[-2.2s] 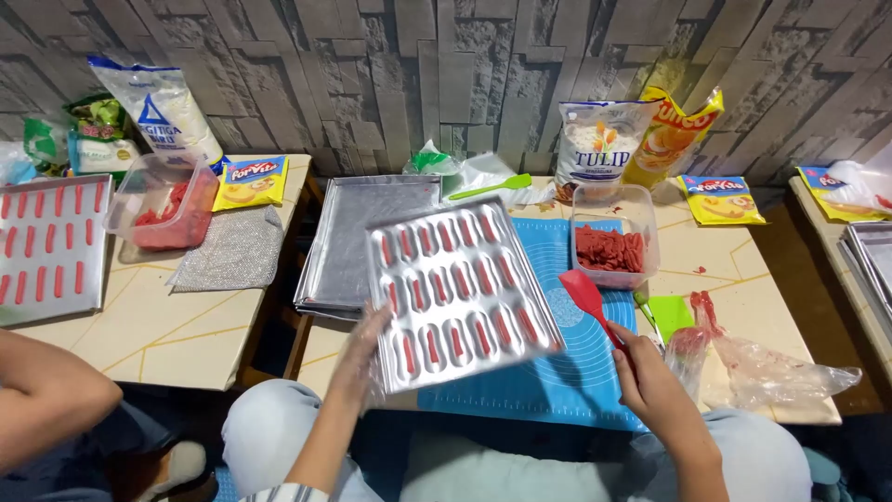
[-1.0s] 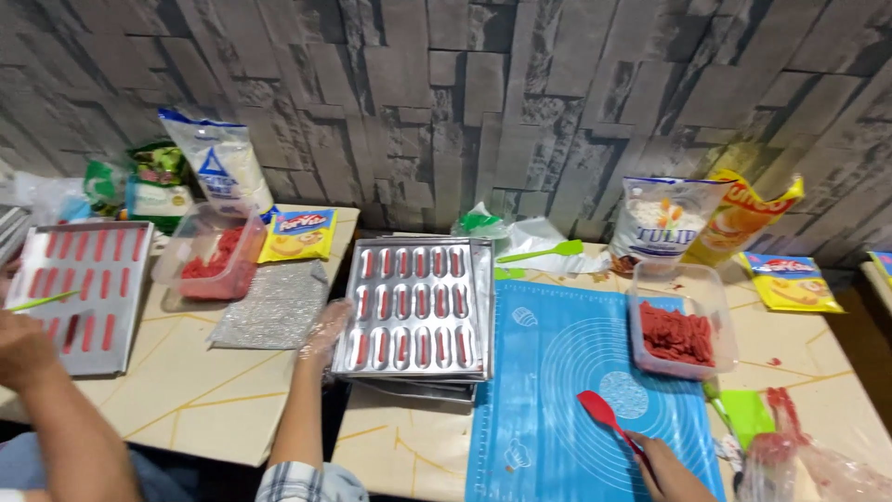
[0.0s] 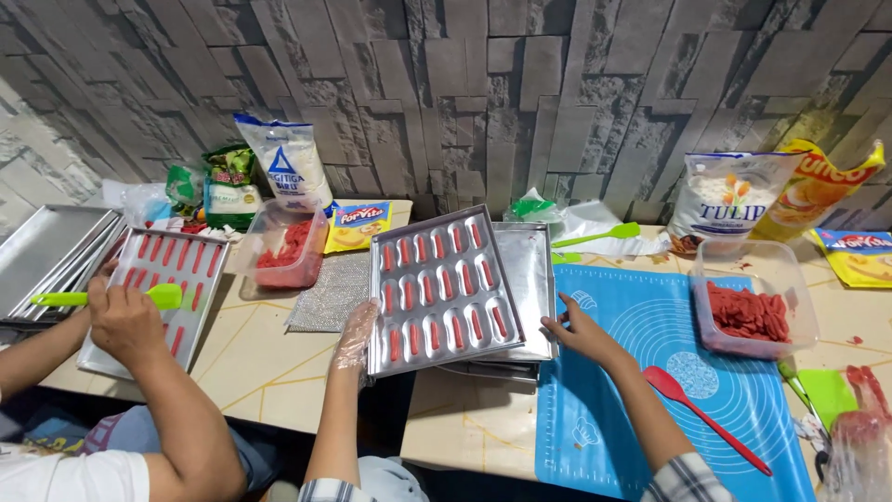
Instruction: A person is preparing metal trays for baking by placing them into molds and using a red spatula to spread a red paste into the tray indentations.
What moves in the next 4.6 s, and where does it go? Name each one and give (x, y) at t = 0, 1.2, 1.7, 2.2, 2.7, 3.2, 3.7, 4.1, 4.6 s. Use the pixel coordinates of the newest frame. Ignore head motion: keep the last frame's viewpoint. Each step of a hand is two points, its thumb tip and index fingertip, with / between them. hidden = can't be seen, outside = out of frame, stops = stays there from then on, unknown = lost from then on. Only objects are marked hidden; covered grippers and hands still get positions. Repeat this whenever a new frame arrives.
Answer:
molded metal tray with red paste strips: (442, 290) (473, 296) (477, 301) (483, 303) stops
flat metal baking tray: (519, 290) (655, 426) (695, 435) (658, 437) (651, 434) (651, 434) (646, 430) (666, 455) (676, 456)
crumpled white tissue: (810, 431) (810, 431) (810, 431) (810, 431) (793, 422) (776, 414) (758, 405) hidden hidden
left hand: (373, 302)/(380, 309) (410, 293)/(411, 292) (424, 303)/(402, 293) (428, 312)/(407, 306) (408, 317)/(390, 302) (539, 373)/(531, 346) outside outside outside
right hand: (543, 319)/(560, 295) (761, 481)/(754, 460) (779, 490)/(775, 467) (727, 483)/(728, 466) (789, 433)/(783, 404) (801, 434)/(774, 408) (753, 393)/(756, 388) (713, 374)/(708, 363) (722, 389)/(716, 381)

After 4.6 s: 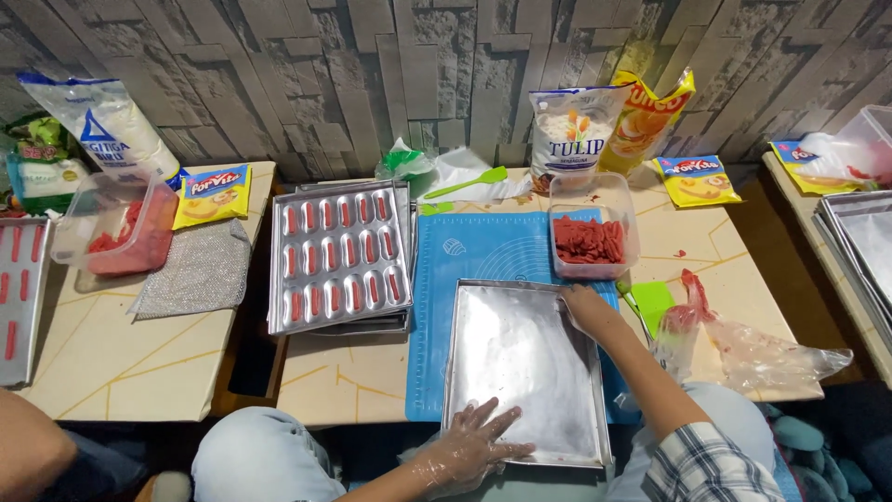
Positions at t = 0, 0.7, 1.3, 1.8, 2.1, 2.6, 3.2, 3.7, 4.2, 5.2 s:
flat metal baking tray: (525, 372) (522, 372) (515, 364) (507, 365) stops
crumpled white tissue: hidden hidden (518, 353) (536, 329) (566, 295) (555, 319) hidden hidden hidden hidden
left hand: (502, 463)/(532, 448) (490, 458)/(530, 452) (476, 445)/(524, 433) (479, 457)/(520, 437) (491, 460)/(518, 426) (435, 431)/(443, 358) (435, 421)/(430, 359) (436, 418)/(436, 361) (433, 418)/(436, 366) (437, 409)/(437, 364)
right hand: (566, 307)/(563, 301) (517, 377)/(515, 370) (529, 348)/(522, 341) (547, 318)/(537, 310) (580, 295)/(562, 274) (561, 317)/(556, 303) (557, 308)/(546, 304) (509, 330)/(501, 317) (458, 312)/(450, 301) (439, 356)/(431, 350)

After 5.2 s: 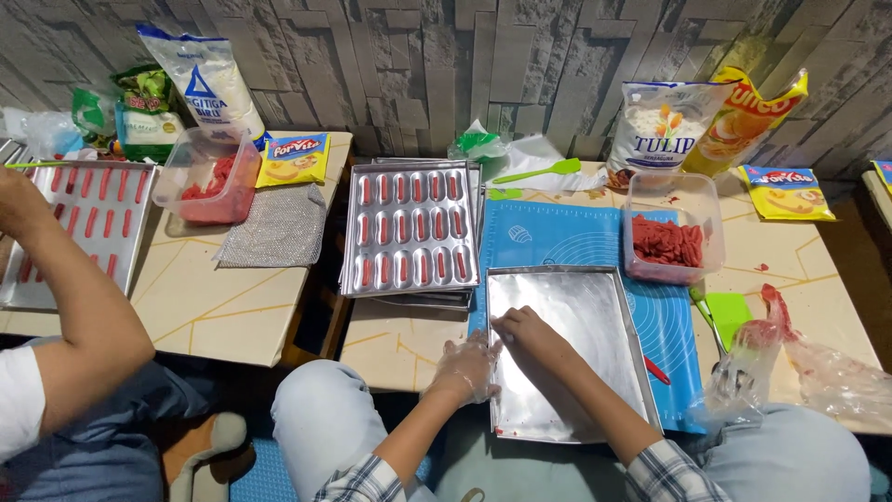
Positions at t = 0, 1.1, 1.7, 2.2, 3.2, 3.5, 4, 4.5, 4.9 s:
crumpled white tissue: hidden (562, 328) hidden hidden (542, 361) (591, 314) (547, 314) (505, 330) (509, 347)
left hand: (498, 388)/(499, 345) (488, 381)/(492, 330) (494, 372)/(496, 326) (495, 373)/(498, 326) (493, 376)/(498, 327) (485, 402)/(496, 330) stops
right hand: (504, 337)/(496, 330) (576, 328)/(565, 312) (539, 292)/(539, 283) (501, 300)/(496, 287) (553, 364)/(536, 355) (610, 323)/(591, 311) (549, 329)/(545, 321) (514, 352)/(506, 338) (512, 358)/(501, 346)

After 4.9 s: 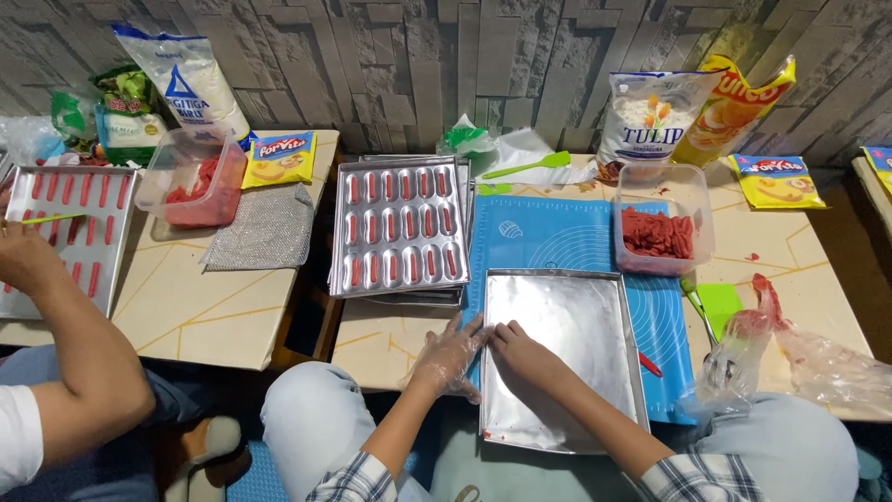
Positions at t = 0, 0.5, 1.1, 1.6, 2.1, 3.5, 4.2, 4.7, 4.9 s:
flat metal baking tray: (560, 360) (562, 358) (568, 348) (558, 329) (561, 329) (568, 330) stops
crumpled white tissue: (498, 344) (504, 366) (511, 391) (581, 329) (552, 345) (564, 350) (546, 365) (533, 376) (527, 380)
left hand: (476, 401)/(491, 328) (478, 396)/(488, 337) (485, 393)/(491, 326) (501, 396)/(497, 336) (500, 393)/(491, 334) (500, 372)/(496, 331) (501, 362)/(490, 317) stops
right hand: (500, 356)/(489, 344) (505, 378)/(493, 371) (525, 393)/(502, 379) (593, 331)/(581, 323) (561, 353)/(553, 343) (573, 362)/(567, 355) (546, 373)/(533, 362) (534, 400)/(513, 373) (536, 385)/(523, 376)

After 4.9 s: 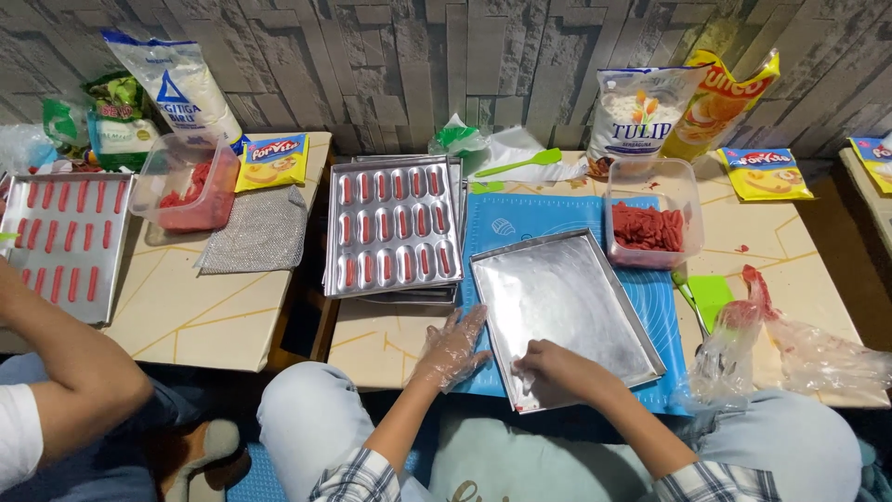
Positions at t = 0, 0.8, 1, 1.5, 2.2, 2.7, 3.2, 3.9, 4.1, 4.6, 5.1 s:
flat metal baking tray: (563, 318) (550, 298) (547, 290) (545, 284) stops
crumpled white tissue: (521, 374) (587, 289) (588, 295) (551, 303) (490, 320) hidden hidden (542, 339) (558, 333) (596, 319) (632, 305)
left hand: (489, 356)/(484, 310) (509, 379)/(517, 336) (495, 366)/(487, 315) (481, 348)/(470, 316) (476, 346)/(468, 323) (478, 352)/(476, 319) (480, 354)/(477, 320) (486, 347)/(485, 339) (487, 344)/(485, 343) (488, 348)/(484, 348) (489, 352)/(488, 349)
right hand: (530, 378)/(517, 370) (603, 306)/(592, 278) (596, 302)/(587, 274) (557, 307)/(556, 290) (492, 317)/(490, 317) (485, 343)/(482, 339) (541, 323)/(540, 317) (544, 342)/(539, 333) (527, 349)/(523, 341) (563, 345)/(543, 350) (711, 292)/(703, 281)

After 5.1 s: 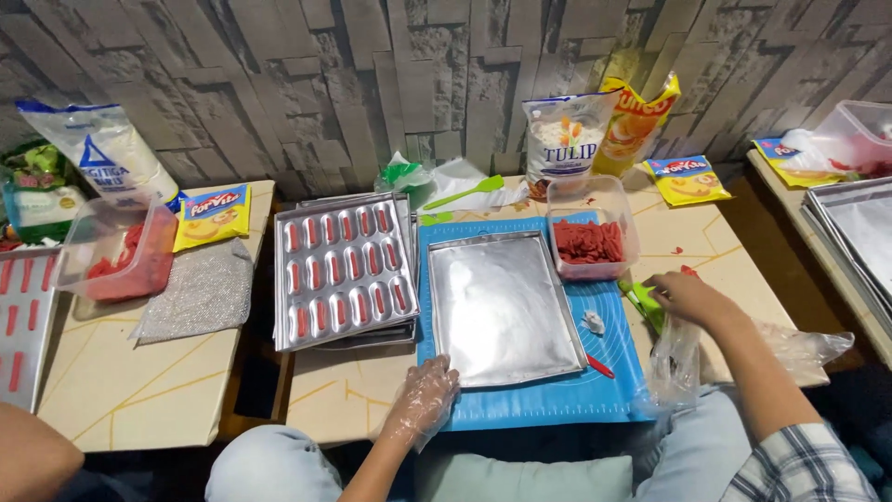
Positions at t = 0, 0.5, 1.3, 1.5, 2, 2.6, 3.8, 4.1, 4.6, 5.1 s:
clear piping bag with red paste: (677, 335) (673, 319) (691, 318) (710, 305) (722, 295) (716, 296) (734, 284) (740, 273) (740, 280) (674, 288)
left hand: (455, 388)/(454, 384) (468, 416)/(475, 408) (468, 420)/(477, 412) (466, 421)/(477, 412) (471, 421)/(478, 412) (469, 423)/(477, 413) (471, 425)/(480, 413) (473, 425)/(478, 415) stops
right hand: (658, 297)/(650, 288) (687, 292)/(702, 303) (672, 314)/(683, 324) (687, 297)/(715, 292) (690, 278)/(699, 284) (696, 279)/(700, 286) (716, 263)/(716, 264) (744, 243)/(734, 245) (732, 237)/(715, 253) (648, 245)/(651, 277)

